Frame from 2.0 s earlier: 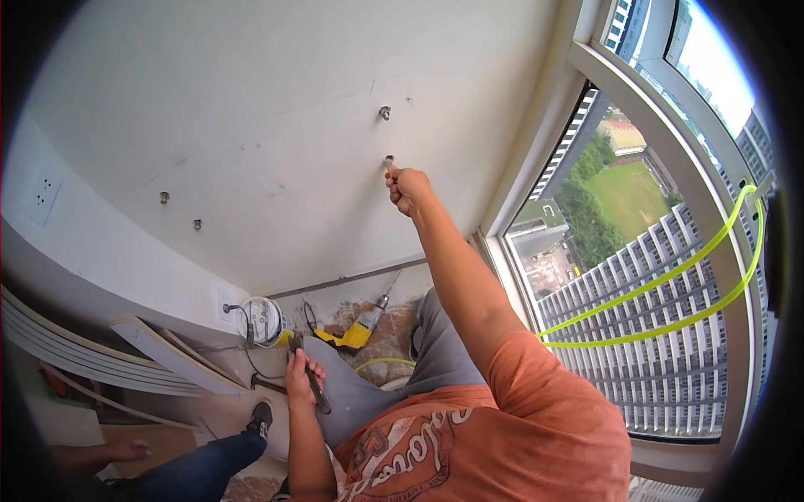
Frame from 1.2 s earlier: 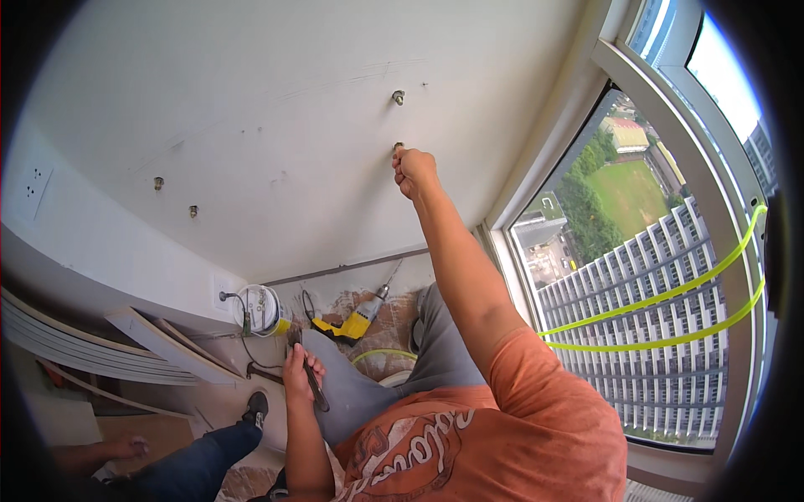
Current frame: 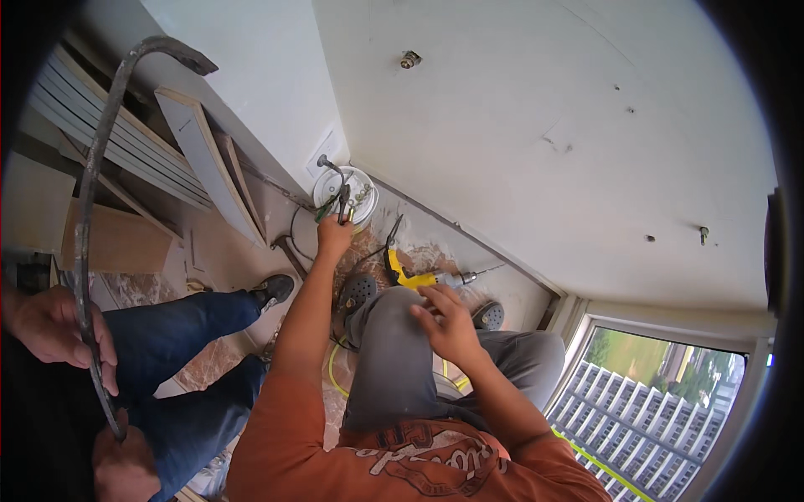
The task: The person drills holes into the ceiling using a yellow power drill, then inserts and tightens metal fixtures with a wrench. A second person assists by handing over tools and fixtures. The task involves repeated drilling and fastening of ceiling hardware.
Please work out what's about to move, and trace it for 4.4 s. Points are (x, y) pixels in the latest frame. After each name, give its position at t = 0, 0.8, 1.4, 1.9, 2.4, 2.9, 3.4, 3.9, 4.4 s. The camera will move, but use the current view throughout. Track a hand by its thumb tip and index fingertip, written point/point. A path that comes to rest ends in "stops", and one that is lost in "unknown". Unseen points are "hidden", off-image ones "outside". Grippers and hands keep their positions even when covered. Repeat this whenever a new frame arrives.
left hand: (351, 222)/(346, 218) (340, 217)/(337, 211) (432, 281)/(432, 274) (443, 319)/(445, 310) (472, 322)/(468, 315) (378, 223)/(380, 222) (351, 197)/(356, 194) (349, 192)/(349, 191) (451, 301)/(450, 292)
right hand: (417, 311)/(422, 289) (532, 348)/(538, 340) (538, 342)/(543, 340) (545, 347)/(546, 349) (554, 340)/(558, 337) (543, 342)/(550, 337) (539, 342)/(548, 336) (533, 341)/(544, 336) (629, 276)/(660, 267)

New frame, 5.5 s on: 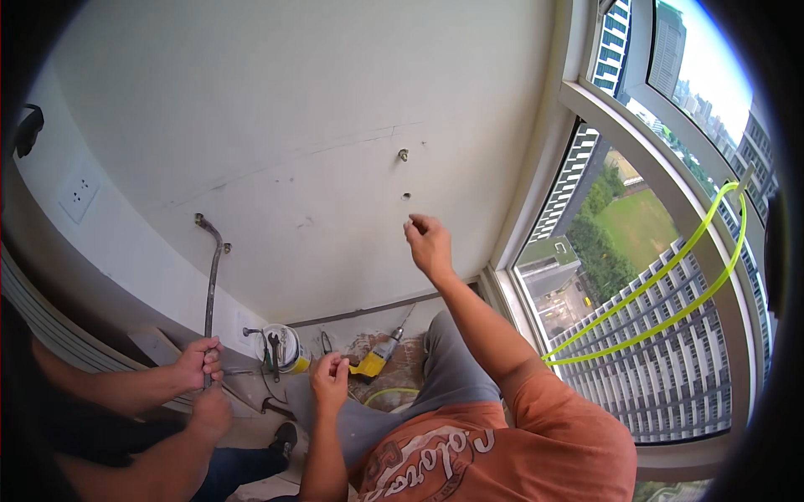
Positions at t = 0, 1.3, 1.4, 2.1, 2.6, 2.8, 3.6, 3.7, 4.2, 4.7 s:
left hand: (347, 363)/(340, 356) (344, 383)/(340, 381) unknown
right hand: (408, 224)/(412, 217) (404, 161)/(409, 161) (404, 161)/(410, 161) (404, 172)/(414, 162) (404, 160)/(410, 161) (403, 160)/(409, 161) (390, 357)/(386, 347) (396, 350)/(392, 338) (423, 320)/(424, 316) (427, 321)/(426, 315)

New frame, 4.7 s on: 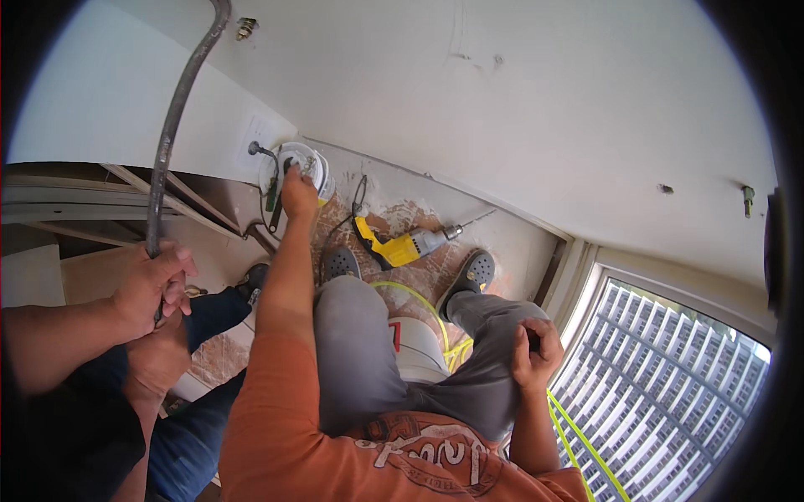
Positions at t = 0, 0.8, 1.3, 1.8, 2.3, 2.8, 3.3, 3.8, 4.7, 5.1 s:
yellow power drill: (402, 250) (411, 251) (409, 259) (437, 307) (499, 412) (497, 430) (488, 420) (510, 443) (531, 415) (543, 421)
left hand: (310, 176)/(304, 169) (419, 259)/(423, 233) (413, 272)/(419, 241) (436, 319)/(446, 267) (500, 394)/(516, 333) (497, 410)/(508, 366) (434, 426)/(449, 391) (436, 417)/(457, 406) (448, 402)/(473, 383) (461, 408)/(475, 391)
right hand: (521, 327)/(527, 322) (525, 345)/(533, 338) (521, 342)/(530, 334) (533, 327)/(539, 322) (507, 419)/(532, 351) (508, 410)/(520, 362) (506, 398)/(514, 360) (540, 423)/(542, 382) (556, 384)/(545, 348) (538, 418)/(537, 381)

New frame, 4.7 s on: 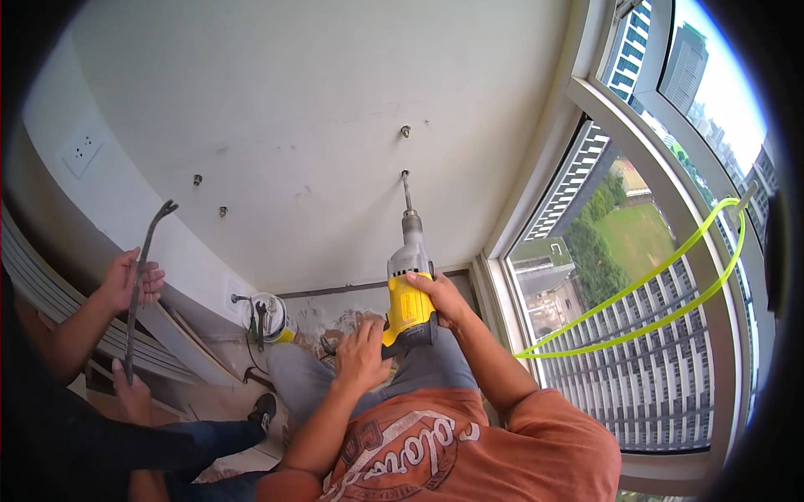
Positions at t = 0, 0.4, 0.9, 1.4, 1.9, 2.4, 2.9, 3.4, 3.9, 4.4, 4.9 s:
yellow power drill: (410, 301) (418, 299) (420, 299) (418, 297) (414, 271) (415, 279) (418, 292) (416, 290) (418, 294) (416, 269) (414, 280)
left hand: (389, 358)/(382, 323) (402, 360)/(392, 333) (402, 361)/(394, 338) (401, 360)/(392, 335) (392, 331)/(386, 308) (395, 345)/(388, 320) (396, 353)/(391, 330) (397, 354)/(391, 328) (401, 359)/(391, 334) (393, 334)/(388, 311) (398, 345)/(389, 322)
right hand: (408, 277)/(405, 279) (416, 300)/(409, 292) (415, 304)/(409, 295) (414, 301)/(408, 294) (409, 269)/(403, 271) (411, 283)/(405, 281) (413, 293)/(407, 290) unknown

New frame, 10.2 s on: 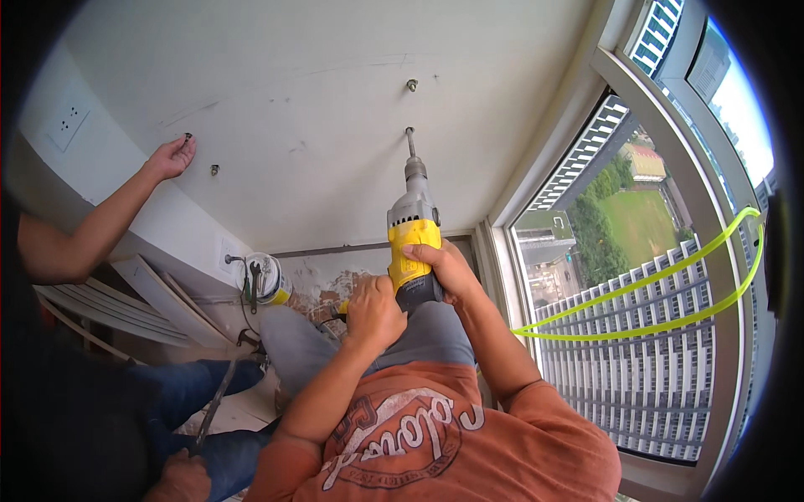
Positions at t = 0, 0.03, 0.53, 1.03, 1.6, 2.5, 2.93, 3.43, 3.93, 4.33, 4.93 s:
yellow power drill: (415, 245) (414, 247) (418, 251) (430, 249) (397, 263) (382, 246) (389, 239) (404, 228) (441, 223) (449, 243) (416, 243)
left hand: (401, 310)/(388, 291) (401, 311)/(388, 292) (406, 312)/(392, 293) (421, 311)/(408, 293) (370, 311)/(369, 294) (351, 310)/(345, 290) (345, 302)/(343, 281) (354, 290)/(354, 270) (406, 291)/(403, 263) (424, 306)/(419, 287) (389, 299)/(385, 282)
right hand: (410, 250)/(403, 246) (410, 252)/(403, 248) (413, 254)/(405, 250) (425, 256)/(418, 249) (391, 266)/(388, 256) (373, 253)/(369, 248) (382, 239)/(371, 238) (403, 217)/(385, 219) (455, 207)/(424, 210) (460, 237)/(434, 236) (414, 245)/(401, 240)

